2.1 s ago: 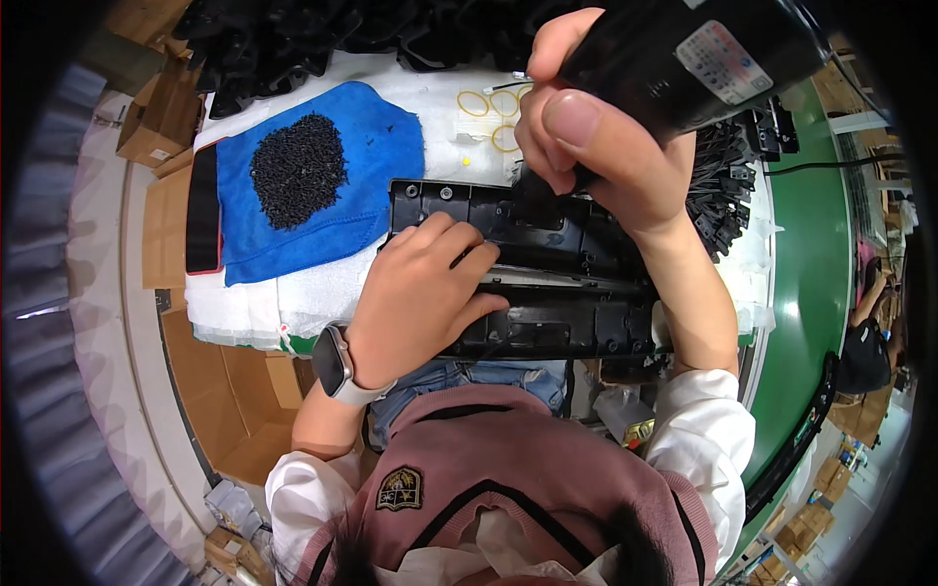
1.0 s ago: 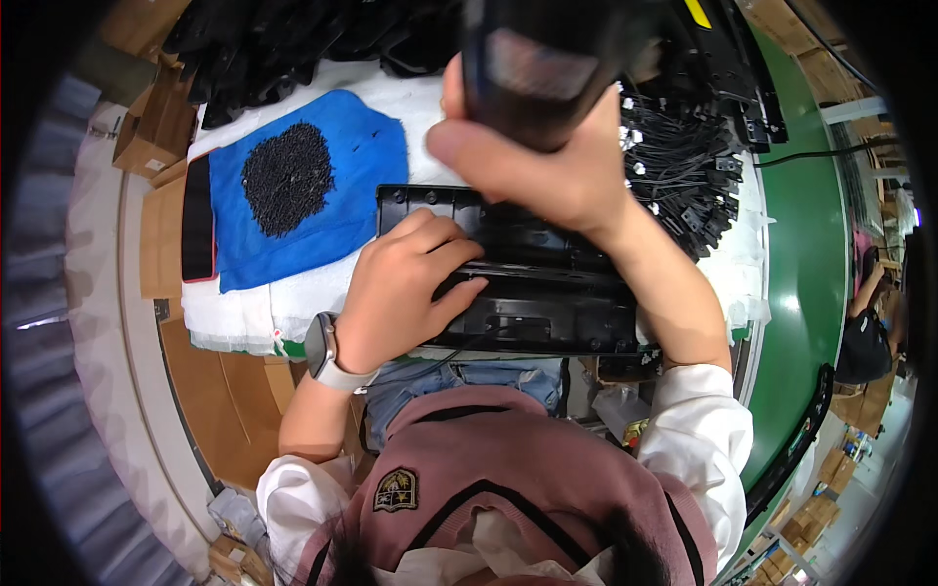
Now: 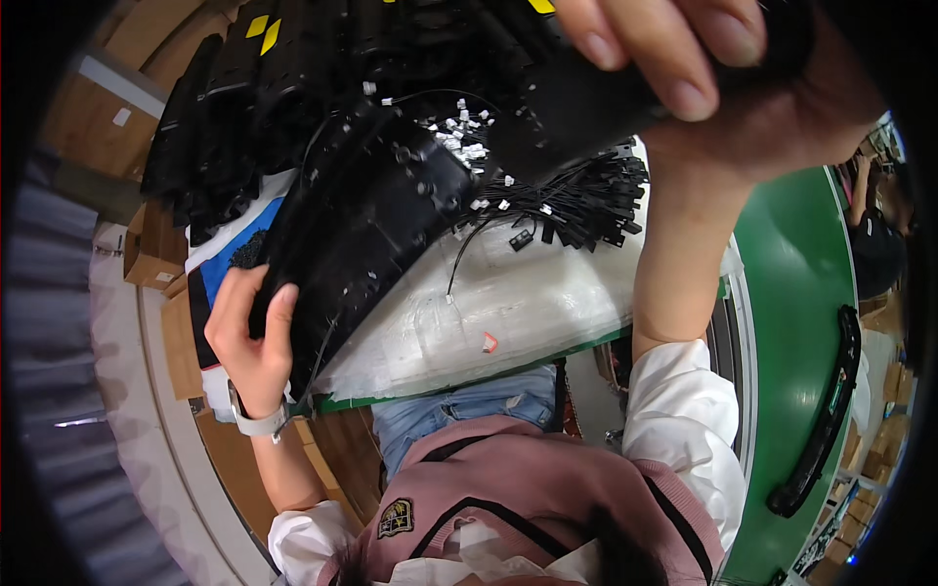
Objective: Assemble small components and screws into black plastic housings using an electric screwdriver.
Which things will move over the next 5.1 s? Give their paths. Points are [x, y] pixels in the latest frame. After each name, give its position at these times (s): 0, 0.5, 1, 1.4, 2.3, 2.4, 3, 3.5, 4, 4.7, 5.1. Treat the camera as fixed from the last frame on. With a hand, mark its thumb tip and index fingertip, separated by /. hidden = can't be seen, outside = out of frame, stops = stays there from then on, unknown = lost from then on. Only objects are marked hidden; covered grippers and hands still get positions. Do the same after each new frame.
black electric screwdriver: [645, 76] [673, 151] hidden hidden hidden hidden hidden [671, 187] stops
black plastic housing: [344, 234] [175, 411] [281, 479] [331, 432] [362, 406] [362, 410] hidden hidden hidden hidden hidden
black plastic housing: [366, 246] [179, 410] [283, 476] [330, 429] [362, 402] [362, 406] hidden hidden hidden hidden hidden
left hand: [283, 286]/[265, 274] [206, 449]/[198, 439] [283, 478]/[294, 484] [329, 436]/[338, 442] [330, 391]/[328, 390] [338, 396]/[337, 393] [298, 410]/[299, 405] [212, 393]/[210, 385] [412, 247]/[415, 241] [454, 302]/[463, 293] [461, 304]/[470, 294]

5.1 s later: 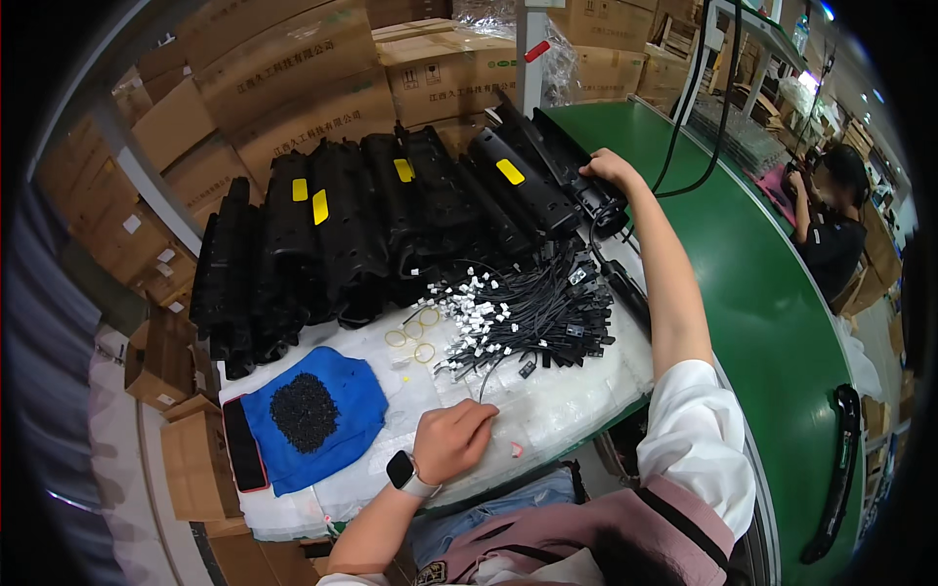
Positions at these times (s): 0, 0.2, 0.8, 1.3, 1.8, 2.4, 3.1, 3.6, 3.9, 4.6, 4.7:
black electric screwdriver: [627, 292] [627, 292] [627, 292] [627, 292] [627, 292] [627, 292] [637, 297] [649, 387] [629, 417] [667, 405] [681, 419]
black plastic housing: [575, 161] [553, 154] [543, 144] [540, 129] [465, 402] [453, 401] [460, 404] stops
black plastic housing: hidden hidden [549, 150] [552, 139] [461, 467] [469, 455] stops
left hand: [485, 422]/[492, 413] [488, 424]/[495, 414] [484, 424]/[492, 413] [444, 416]/[451, 401] [457, 507]/[467, 490] [479, 481]/[465, 456] [294, 400]/[290, 404] [476, 455]/[475, 451] [503, 463]/[502, 456] [544, 314]/[535, 305] [556, 265]/[538, 262]
right hand: [578, 173]/[583, 166] [562, 155]/[566, 146] [551, 141]/[566, 117] [574, 123]/[567, 93] [460, 392]/[440, 381] [481, 373]/[458, 368] [634, 311]/[648, 285] [718, 394]/[691, 289] [736, 428]/[707, 360] [740, 394]/[715, 364] [750, 411]/[725, 380]

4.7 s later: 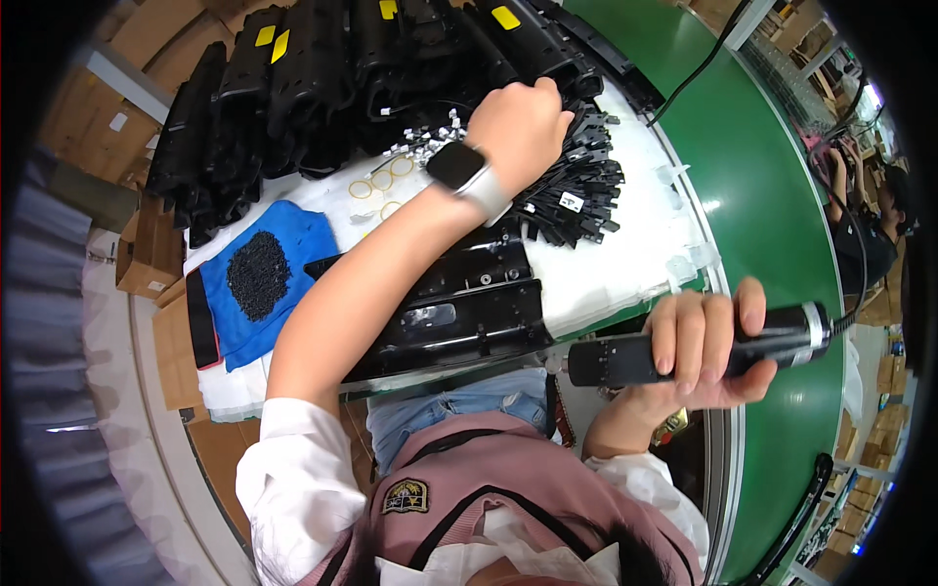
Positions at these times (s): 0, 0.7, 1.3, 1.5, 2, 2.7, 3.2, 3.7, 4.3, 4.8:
black electric screwdriver: [692, 349] [713, 366] [593, 353] [511, 344] [431, 317] [420, 318] [381, 306] [447, 324] [432, 335] [410, 313]
small black wired module with white connector: [563, 114] [501, 43] [434, 279] [434, 282] [434, 279] [433, 278] [439, 277] [425, 281] stops
left hand: [563, 121]/[541, 114] [495, 3]/outside [425, 279]/[419, 274] [426, 281]/[418, 277] [427, 280]/[411, 278] [411, 284]/[412, 282] [428, 279]/[415, 279] [271, 273]/[256, 265] [266, 278]/[266, 273] [379, 330]/[378, 318]
right hand: [775, 372]/[755, 317] [772, 384]/[758, 340] [695, 433]/[683, 341] [569, 464]/[572, 362] [433, 410]/[429, 327] [428, 415]/[421, 326] [389, 389]/[390, 307] [526, 421]/[513, 316] [485, 432]/[475, 323] [569, 393]/[531, 269]

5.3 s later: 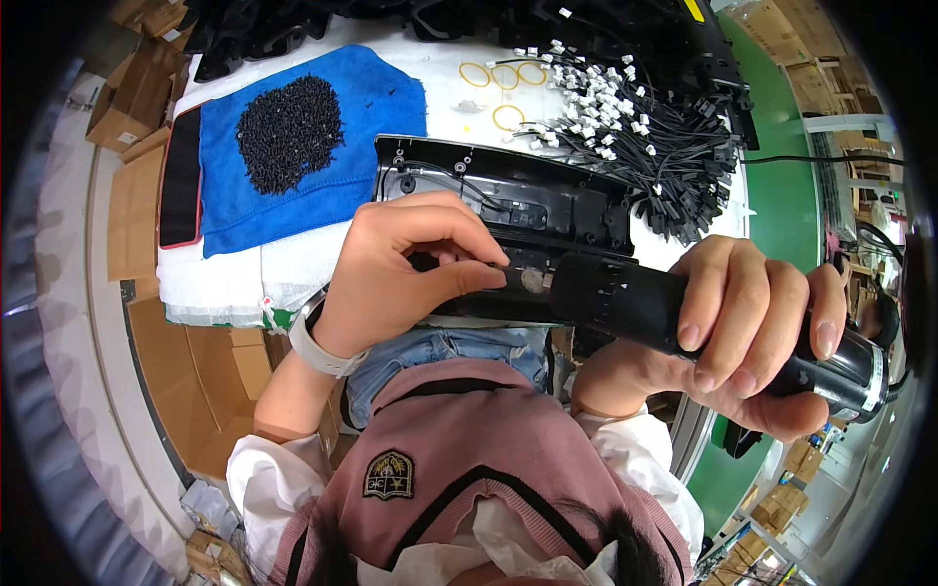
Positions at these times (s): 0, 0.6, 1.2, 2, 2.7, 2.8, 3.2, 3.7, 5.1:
black electric screwdriver: [711, 325] [699, 280] [662, 313] [623, 294] [750, 340] [757, 332] [784, 374] [779, 369] [740, 392]
small black screw: [504, 268] [479, 264] hidden hidden hidden hidden hidden hidden hidden
left hand: [492, 278]/[493, 260] [480, 280]/[480, 259] [425, 200]/[427, 183] [434, 190]/[435, 186] [240, 112]/[235, 98] [256, 112]/[260, 106] [515, 268]/[497, 247] [497, 291]/[484, 272] unknown
right hand: [805, 440]/[822, 343] [829, 319]/[819, 231] [632, 388]/[679, 283] [571, 371]/[607, 287] [686, 388]/[720, 322] [716, 368]/[738, 302] [786, 386]/[780, 336] [780, 400]/[768, 341] [767, 435]/[767, 398]

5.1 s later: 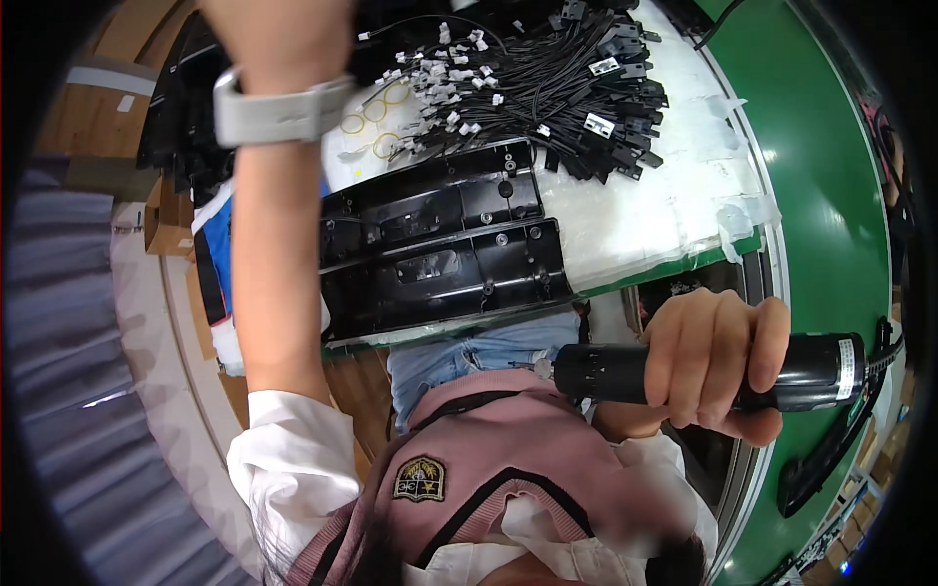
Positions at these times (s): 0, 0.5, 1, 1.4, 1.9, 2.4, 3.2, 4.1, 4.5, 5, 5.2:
black electric screwdriver: [703, 374] [675, 390] [609, 425] [546, 446] [560, 421] [390, 313] [326, 282] [341, 216] [408, 277] [425, 294] [410, 279]
small black wired module with white connector: hidden [296, 78] [340, 191] [423, 269] [431, 269] [429, 268] [429, 269] [425, 270] [417, 270] stops
right hand: [765, 441]/[759, 377] [715, 460]/[722, 388] [647, 521]/[634, 463] [582, 563]/[559, 516] [603, 551]/[586, 489] [403, 454]/[381, 277] [328, 363]/[311, 218] [313, 258]/[322, 205] [471, 400]/[378, 207] [486, 436]/[413, 233] [476, 411]/[381, 211]

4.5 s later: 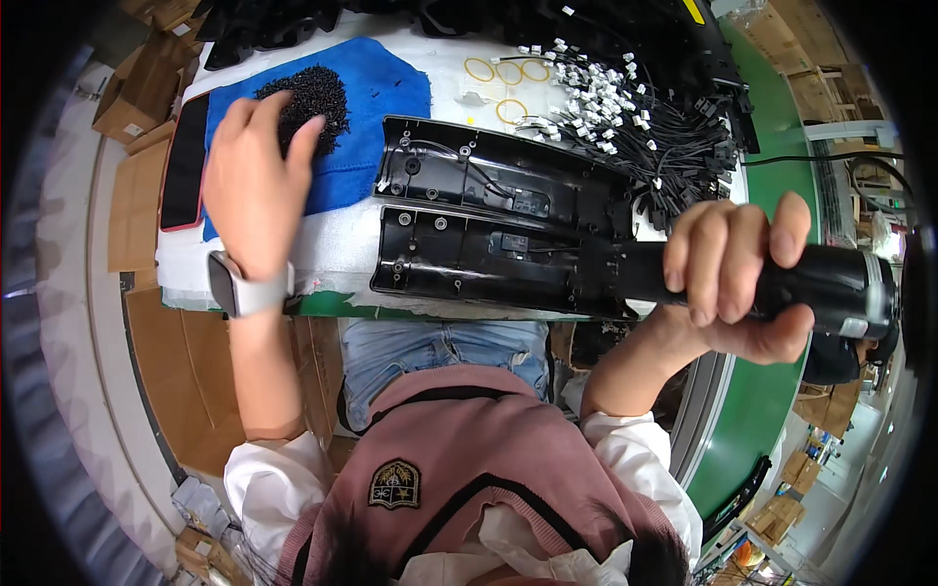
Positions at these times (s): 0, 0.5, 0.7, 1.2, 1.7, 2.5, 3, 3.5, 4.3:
black electric screwdriver: [733, 278] [731, 293] [724, 278] [701, 270] [691, 271] [666, 210] [668, 216] [785, 376] [726, 235]
black plastic housing: [509, 177] [509, 177] [509, 177] [509, 177] [509, 177] [509, 177] [509, 177] [509, 177] [486, 264]
black plastic housing: [501, 261] [501, 261] [501, 261] [501, 261] [501, 261] [500, 261] [501, 255] [514, 179] [495, 232]
small black wired module with white connector: [513, 243] [513, 243] [513, 243] [513, 243] [513, 243] [513, 243] [504, 248] [556, 173] hidden
small black screw: hidden hidden hidden [494, 263] [490, 290] hidden hidden hidden hidden
left hand: [314, 123]/[297, 112] [282, 112]/[265, 122] [280, 114]/[267, 119] [474, 264]/[489, 246] [478, 302]/[492, 254] [472, 315]/[478, 272] [476, 305]/[481, 284] [475, 230]/[474, 206] [440, 242]/[470, 201]
right hand: [799, 359]/[794, 248] [791, 381]/[792, 269] [800, 364]/[793, 251] [830, 326]/[811, 239] [821, 309]/[793, 225] [617, 207]/[616, 139] [550, 211]/[586, 176] [825, 417]/[831, 360] [739, 221]/[758, 223]

